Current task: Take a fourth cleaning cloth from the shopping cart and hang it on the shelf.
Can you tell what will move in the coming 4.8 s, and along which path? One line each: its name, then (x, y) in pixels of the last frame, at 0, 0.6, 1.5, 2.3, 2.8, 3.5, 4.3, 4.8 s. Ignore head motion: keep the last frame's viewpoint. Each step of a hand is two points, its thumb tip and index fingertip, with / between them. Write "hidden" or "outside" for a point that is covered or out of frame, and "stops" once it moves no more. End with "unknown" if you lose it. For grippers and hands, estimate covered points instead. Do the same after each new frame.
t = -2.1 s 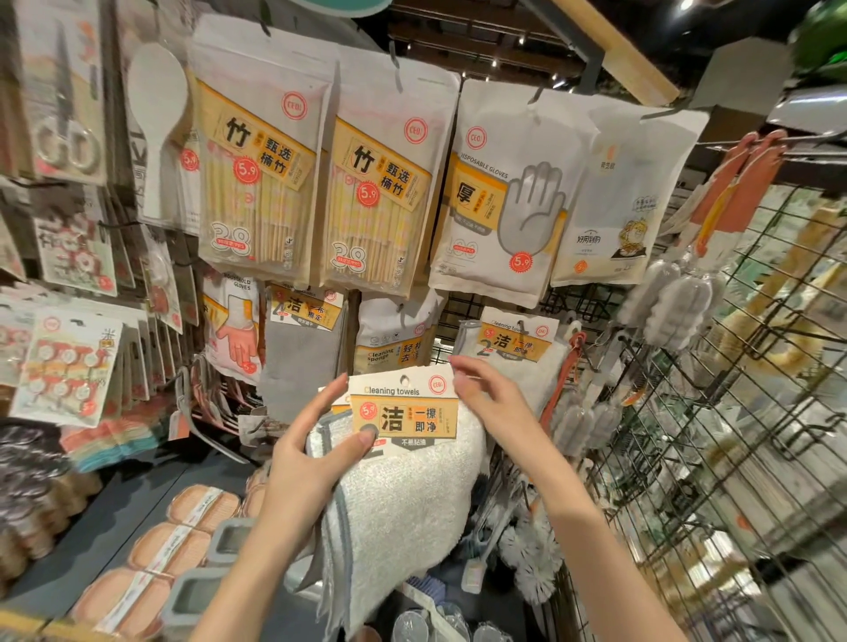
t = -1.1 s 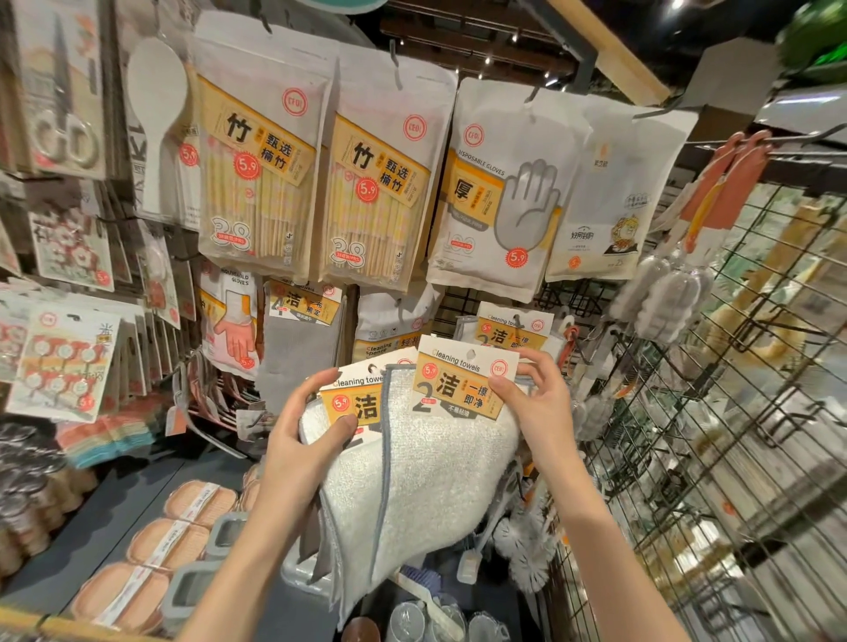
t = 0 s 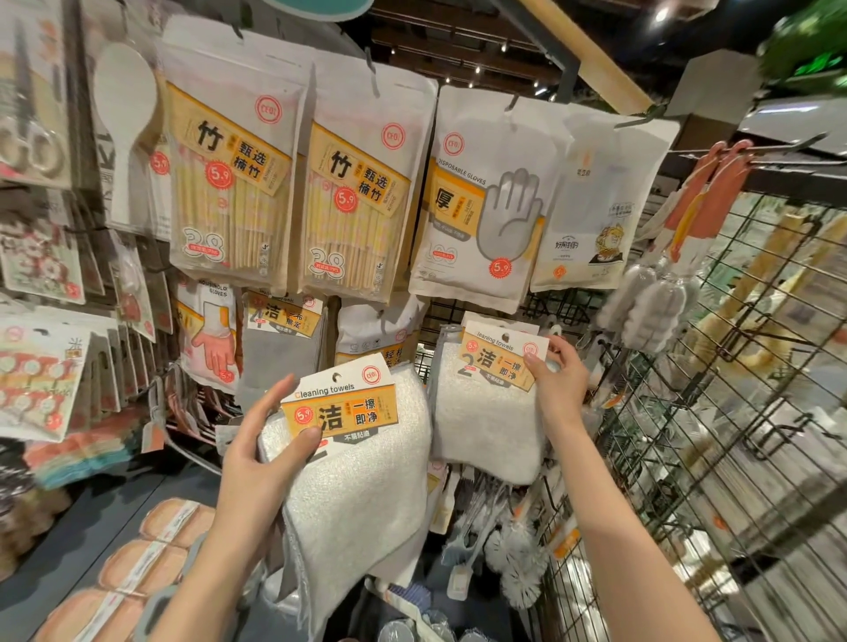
bunch of white cleaning cloth packs: (352, 483) (350, 480) (370, 494) (366, 520) (324, 520) (351, 494) (363, 483) (363, 492)
white cleaning cloth pack: (490, 402) (487, 388) (483, 382) (490, 365) (490, 365) hidden hidden hidden
white cleaning cloth pack: hidden hidden hidden (373, 514) (399, 496) (482, 437) (488, 400) (487, 389)
left hand: (318, 433)/(296, 381) (318, 433)/(280, 375) (339, 432)/(304, 375) (344, 445)/(316, 394) (325, 424)/(324, 391) (330, 438)/(306, 389) (321, 435)/(313, 409) (330, 445)/(312, 406)
right hand: (528, 355)/(544, 337) (520, 342)/(543, 344) (489, 347)/(503, 337) (420, 419)/(433, 383) (449, 407)/(470, 375) (524, 378)/(541, 352) (526, 357)/(538, 340) (537, 357)/(545, 337)

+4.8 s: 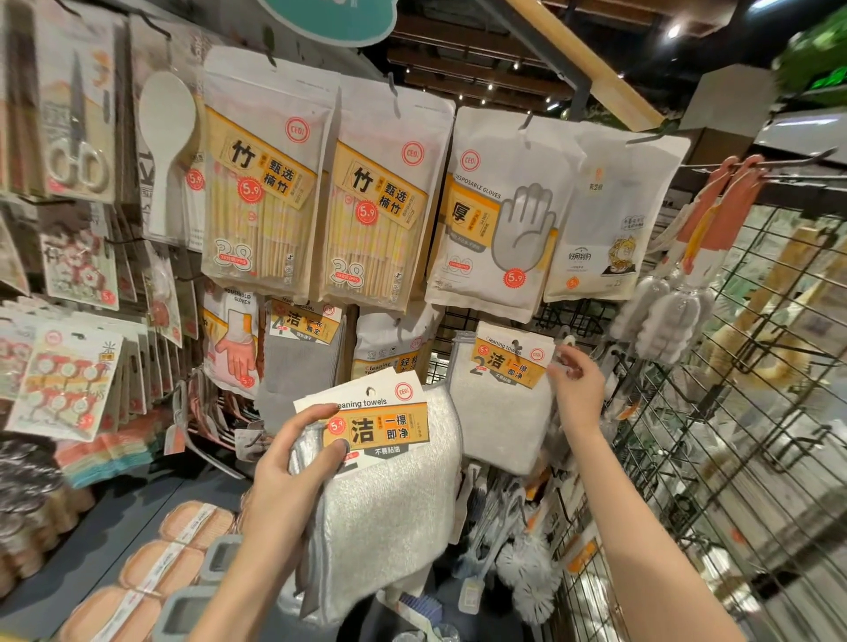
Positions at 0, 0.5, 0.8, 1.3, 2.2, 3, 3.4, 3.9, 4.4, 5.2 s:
bunch of white cleaning cloth packs: (381, 492) (389, 503) (395, 515) (377, 529) (360, 498) (377, 487) (380, 487) (384, 482) (391, 492) (371, 507)
white cleaning cloth pack: hidden hidden (396, 576) (403, 616) (480, 505) (520, 424) (520, 409) (518, 399) (538, 408) (538, 408)
left hand: (350, 446)/(334, 408) (352, 448)/(324, 400) (360, 456)/(333, 407) (364, 462)/(343, 427) (350, 440)/(332, 405) (342, 432)/(312, 392) (343, 430)/(317, 391) (348, 427)/(334, 404) (358, 432)/(334, 390) (367, 433)/(337, 393)
right hand: (551, 366)/(558, 346) (472, 378)/(467, 366) (435, 413)/(439, 385) (439, 434)/(455, 392) (521, 396)/(541, 367) (543, 373)/(556, 352) (539, 367)/(552, 349) (540, 372)/(556, 351) (509, 373)/(528, 345) (442, 419)/(462, 381)

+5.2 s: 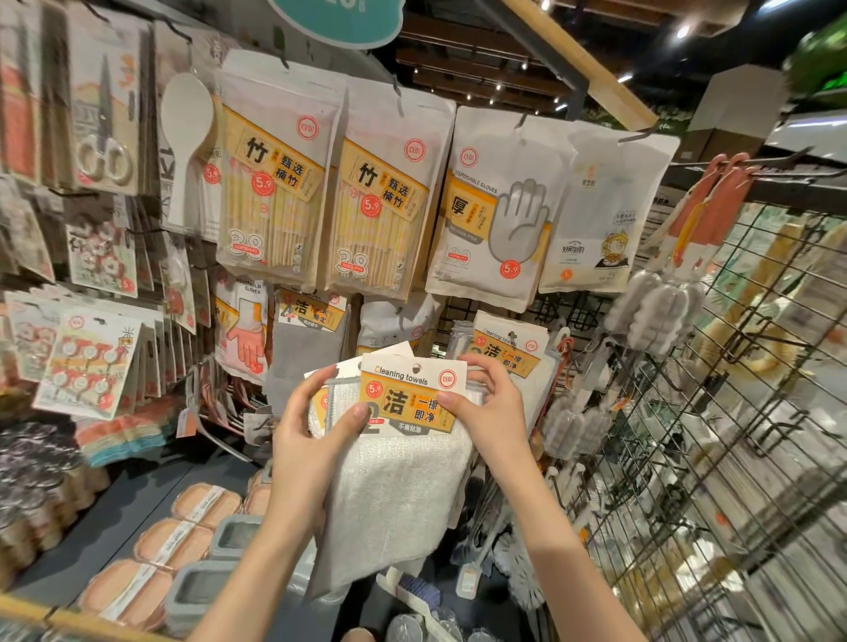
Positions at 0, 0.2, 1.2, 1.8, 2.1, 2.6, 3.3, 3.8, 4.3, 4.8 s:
bunch of white cleaning cloth packs: (371, 470) (342, 461) (372, 450) (380, 443) (386, 452) (389, 463) (481, 408) (494, 393) (497, 397) (493, 386)
white cleaning cloth pack: (394, 466) (407, 456) (499, 395) (494, 385) (497, 380) (505, 354) hidden hidden hidden hidden
left hand: (368, 404)/(341, 367) (359, 404)/(339, 367) (339, 404)/(325, 366) (350, 403)/(340, 373) (362, 403)/(349, 367) (372, 406)/(352, 361) (375, 412)/(373, 388) (374, 420)/(382, 402) (369, 422)/(377, 408) (351, 416)/(358, 402)
right hand: (439, 397)/(457, 361) (451, 396)/(471, 364) (533, 360)/(551, 339) (529, 351)/(545, 350) (511, 356)/(523, 344) (425, 408)/(440, 358) (518, 369)/(540, 330) (530, 361)/(548, 328) (531, 363)/(548, 333) (528, 344)/(547, 335)

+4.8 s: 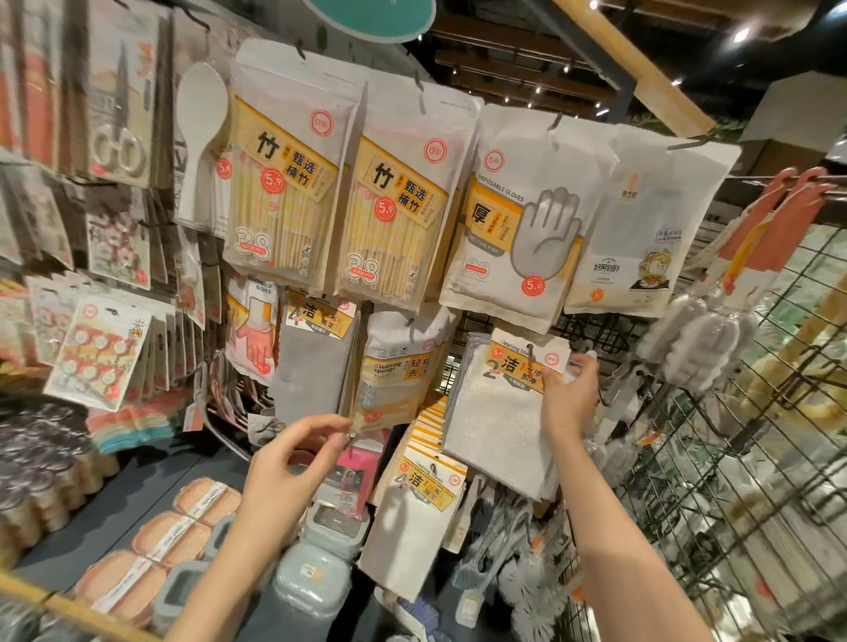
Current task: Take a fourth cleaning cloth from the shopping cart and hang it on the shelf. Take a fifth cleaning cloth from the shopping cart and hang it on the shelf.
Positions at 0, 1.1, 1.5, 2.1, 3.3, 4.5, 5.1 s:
left hand: (341, 441)/(351, 427) outside unknown
right hand: (548, 367)/(569, 359) outside unknown

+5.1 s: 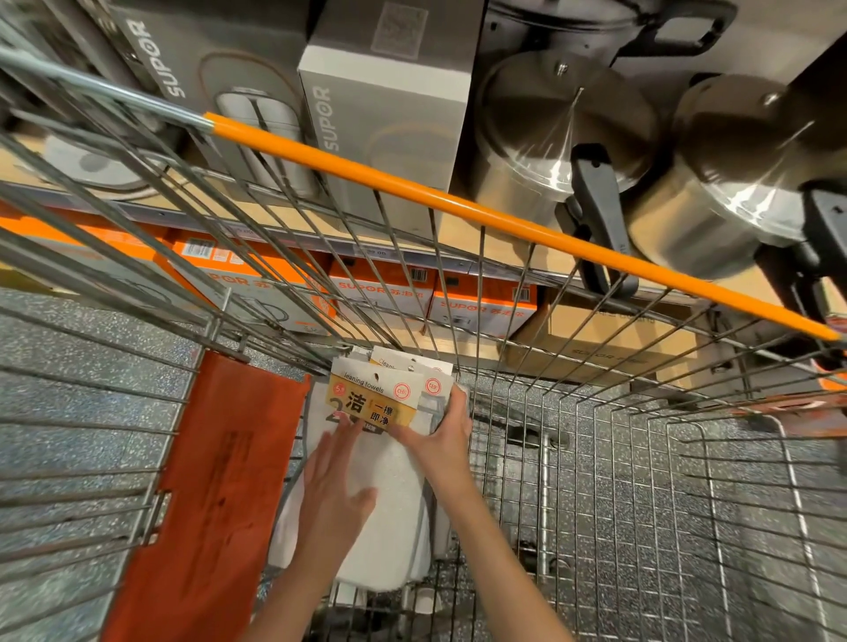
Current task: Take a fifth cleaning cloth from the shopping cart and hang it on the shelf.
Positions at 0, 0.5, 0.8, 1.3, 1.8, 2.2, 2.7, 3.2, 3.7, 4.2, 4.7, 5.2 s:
stack of white cleaning cloth packs: (379, 471) (383, 473) (438, 442) outside (574, 617) (388, 515) (380, 478) (382, 483) (409, 497) (551, 541) hidden hidden
left hand: (374, 486)/(353, 415) (376, 467)/(365, 406) (446, 452)/(424, 372) (694, 471)/(715, 230) (537, 538)/(481, 346) (415, 507)/(343, 403) (368, 458)/(338, 396) (367, 459)/(335, 394) (395, 492)/(318, 405) (526, 497)/(403, 381) unknown
right hand: (384, 424)/(431, 382) (402, 438)/(433, 386) (474, 417)/(511, 348) outside (687, 527)/(720, 341) (430, 457)/(465, 396) (400, 426)/(424, 381) (399, 432)/(423, 390) (437, 470)/(460, 413) (649, 549)/(710, 387) unknown

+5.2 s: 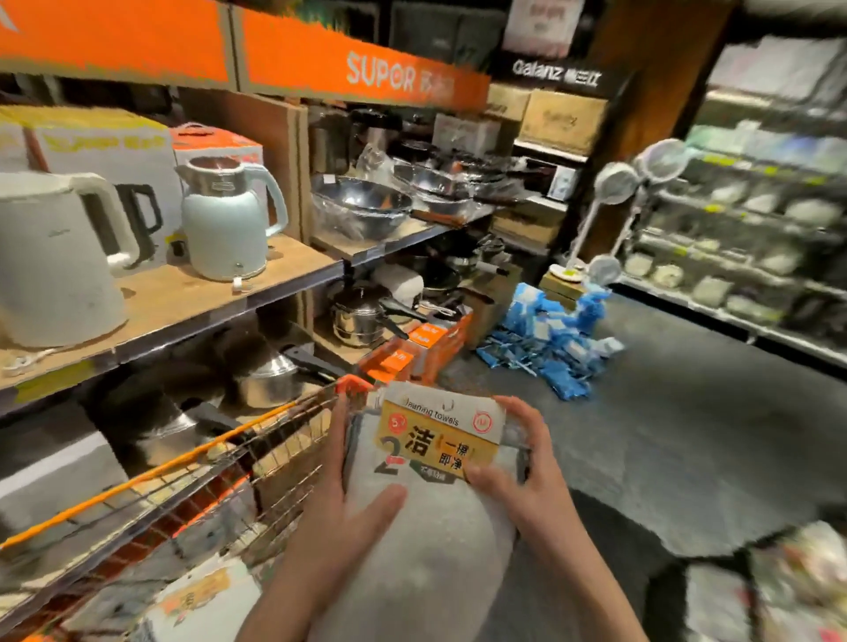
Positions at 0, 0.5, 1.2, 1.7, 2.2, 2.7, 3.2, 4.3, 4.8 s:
stack of white cleaning cloth packs: (423, 516) outside hidden hidden hidden hidden hidden hidden hidden
right hand: (463, 471)/(492, 401) outside unknown

